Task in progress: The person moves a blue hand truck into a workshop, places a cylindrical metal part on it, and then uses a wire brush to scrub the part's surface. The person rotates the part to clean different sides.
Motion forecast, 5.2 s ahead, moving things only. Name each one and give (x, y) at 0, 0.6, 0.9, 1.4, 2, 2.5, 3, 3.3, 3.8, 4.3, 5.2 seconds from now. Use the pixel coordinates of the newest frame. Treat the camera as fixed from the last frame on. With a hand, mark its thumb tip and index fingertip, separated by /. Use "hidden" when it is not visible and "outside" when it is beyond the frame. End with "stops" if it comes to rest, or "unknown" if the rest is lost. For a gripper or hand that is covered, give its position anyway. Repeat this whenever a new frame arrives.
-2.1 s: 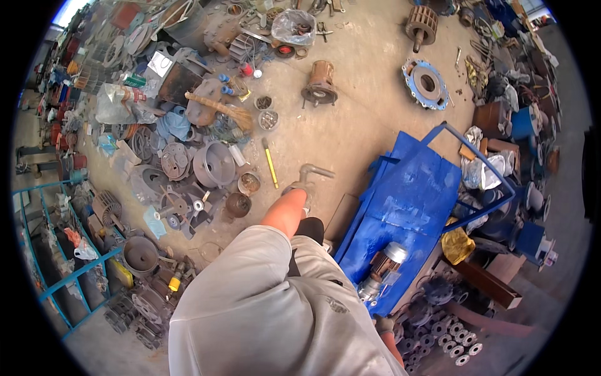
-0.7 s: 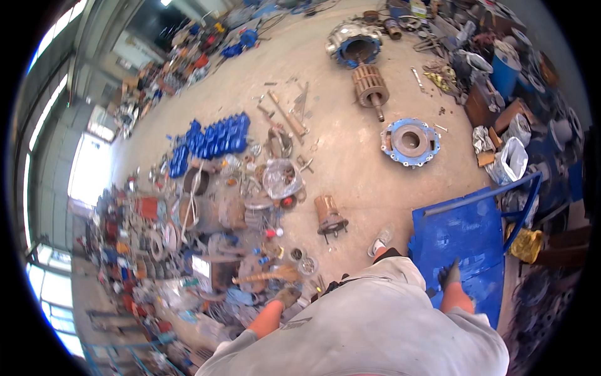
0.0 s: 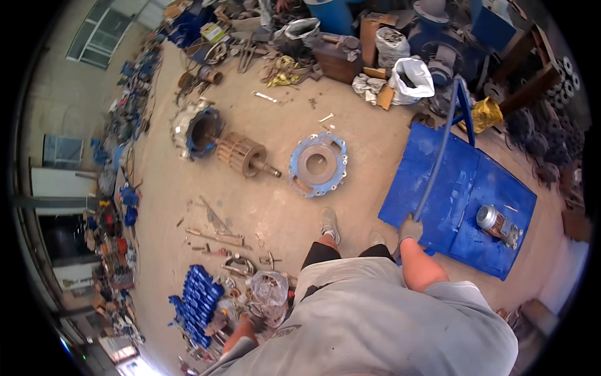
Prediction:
blue platform hand truck: (457, 202) (473, 205) (483, 212) (484, 198) (492, 217) (521, 226) (546, 229) (546, 244) (559, 249) (560, 263) (568, 273)
rusty cylindrical pump motor: (499, 226) (510, 230) (514, 231) (518, 219) (524, 237) (543, 242) (560, 244) (558, 256) (566, 260) (566, 272) hidden
left hand: (268, 313)/(267, 315) (361, 138)/(357, 134) (379, 106)/(367, 105) (439, 85)/(435, 80) (456, 91)/(452, 92) (509, 120)/(502, 120) (543, 148)/(540, 146) (551, 164)/(549, 164) (569, 185)/(566, 186) (570, 201)/(569, 199) (577, 236)/(576, 234)
right hand: (410, 213)/(413, 219) (399, 232)/(408, 233) (402, 242)/(406, 246) (375, 241)/(370, 234) (397, 264)/(380, 264) (461, 286)/(453, 287) (501, 288)/(496, 288) (511, 294)/(504, 295) (530, 296)/(525, 298) (538, 301)/(534, 302) (545, 314)/(540, 315)

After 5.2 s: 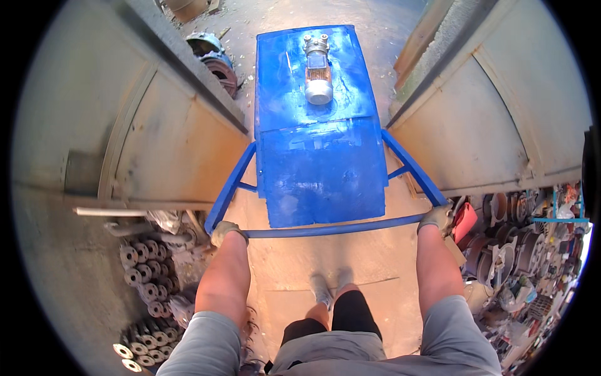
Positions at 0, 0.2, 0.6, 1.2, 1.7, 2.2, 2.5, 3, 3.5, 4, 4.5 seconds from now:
blue platform hand truck: (319, 127) (320, 104) (313, 69) (311, 44) (317, 26) (331, 8) (327, 0) outside outside stops
rusty cylindrical pump motor: (317, 70) (320, 41) (311, 0) outside outside outside outside outside outside stops
left hand: (237, 232)/(236, 232) (224, 179)/(229, 183) (216, 113)/(222, 119) (232, 64)/(237, 71) (276, 22)/(283, 27) outside/(304, 0) (268, 5)/(264, 15) (242, 1)/(242, 8) outside outside outside
right hand: (452, 201)/(451, 211) (448, 155)/(446, 172) (425, 87)/(428, 108) (406, 47)/(407, 57) (415, 12)/(418, 21) outside outside outside outside outside outside

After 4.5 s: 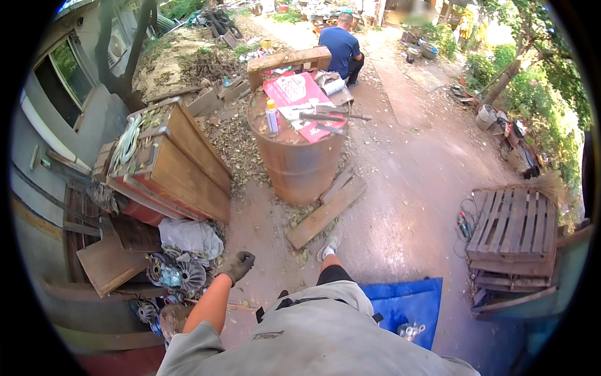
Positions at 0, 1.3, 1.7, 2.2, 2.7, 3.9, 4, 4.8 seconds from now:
rusty cylindrical pump motor: (409, 334) (409, 334) (409, 334) (409, 334) (409, 334) (409, 334) (409, 334) (398, 351)
thin-handled wire brush: (353, 117) (358, 102) (350, 111) (360, 194) (341, 368) outside outside (413, 368)
flat wooden brush: (329, 110) (331, 107) (358, 103) (359, 214) (333, 374) outside (408, 368) (419, 346)
left hand: (254, 259)/(252, 259) (264, 274)/(261, 283) (282, 167)/(278, 168) (341, 215)/(346, 219) (325, 361)/(320, 368) outside/(397, 371) (398, 368)/(407, 357) (416, 348)/(412, 343)
right hand: (372, 325)/(374, 323) (337, 117)/(339, 114) (351, 122)/(351, 125) (333, 219)/(334, 218) (316, 371)/(326, 371) unknown

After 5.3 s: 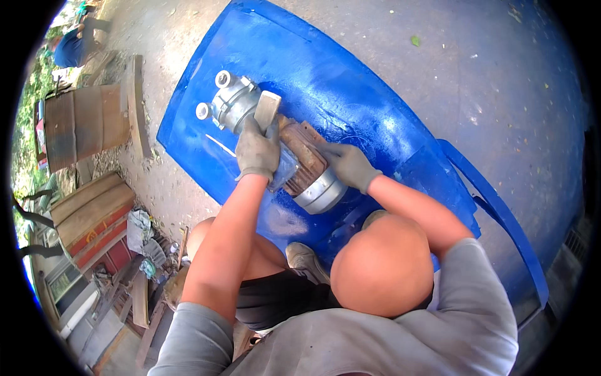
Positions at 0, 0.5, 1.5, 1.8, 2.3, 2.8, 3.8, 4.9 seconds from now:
thin-handled wire brush: (317, 145) (320, 144) (327, 151) (336, 165) (337, 162) (314, 136) (335, 156) (322, 137)
flat wooden brush: (267, 111) (268, 112) (252, 122) (249, 123) (252, 122) (253, 120) (247, 123) (256, 117)
left hand: (275, 122)/(259, 123) (275, 122)/(259, 125) (263, 131)/(248, 138) (260, 133)/(245, 139) (262, 131)/(246, 137) (263, 130)/(248, 136) (260, 130)/(244, 136) (267, 126)/(248, 128)
right hand: (331, 155)/(322, 148) (333, 153)/(323, 144) (337, 157)/(329, 147) (347, 170)/(337, 159) (348, 168)/(338, 157) (327, 150)/(318, 136) (349, 163)/(341, 156) (336, 147)/(322, 133)

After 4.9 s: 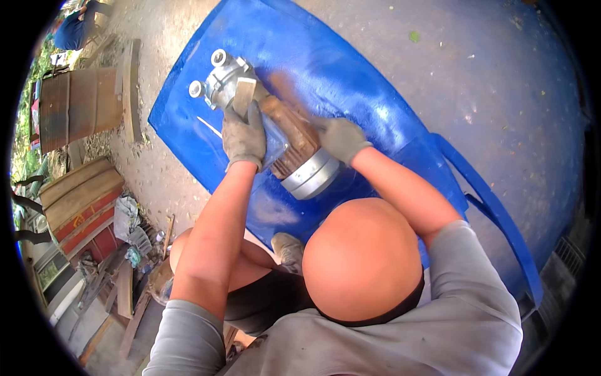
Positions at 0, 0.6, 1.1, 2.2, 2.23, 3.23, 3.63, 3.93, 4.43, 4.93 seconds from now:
thin-handled wire brush: (310, 120) (320, 141) (324, 140) (301, 117) (311, 128) (323, 142) (323, 143) (305, 126) (324, 143) (337, 140)
right hand: (324, 131)/(310, 117) (326, 143)/(313, 129) (329, 146)/(315, 128) (312, 127)/(300, 120) (320, 136)/(307, 129) (329, 144)/(320, 137) (329, 145)/(319, 140) (319, 134)/(307, 127) (328, 146)/(322, 142) (348, 146)/(340, 140)

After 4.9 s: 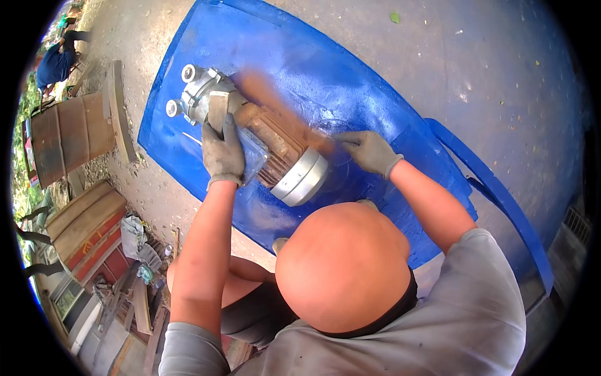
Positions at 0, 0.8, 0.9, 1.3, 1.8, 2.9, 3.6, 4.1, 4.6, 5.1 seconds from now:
thin-handled wire brush: (329, 138) (310, 137) (314, 143) (315, 144) (314, 141) (317, 141) (292, 114) (294, 124) (309, 141) (306, 136)
left hand: (230, 115)/(217, 119) (228, 114)/(216, 123) (228, 115)/(216, 124) (231, 117)/(219, 124) (234, 118)/(219, 123) (231, 116)/(220, 116) (236, 113)/(223, 115) (231, 115)/(220, 122) (232, 120)/(216, 121) (234, 120)/(223, 131)
right hand: (341, 143)/(333, 138) (320, 141)/(311, 136) (325, 146)/(316, 140) (323, 147)/(315, 142) (316, 143)/(310, 136) (330, 147)/(321, 141) (302, 122)/(294, 117) (307, 130)/(298, 125) (311, 139)/(302, 133) (310, 138)/(303, 132)

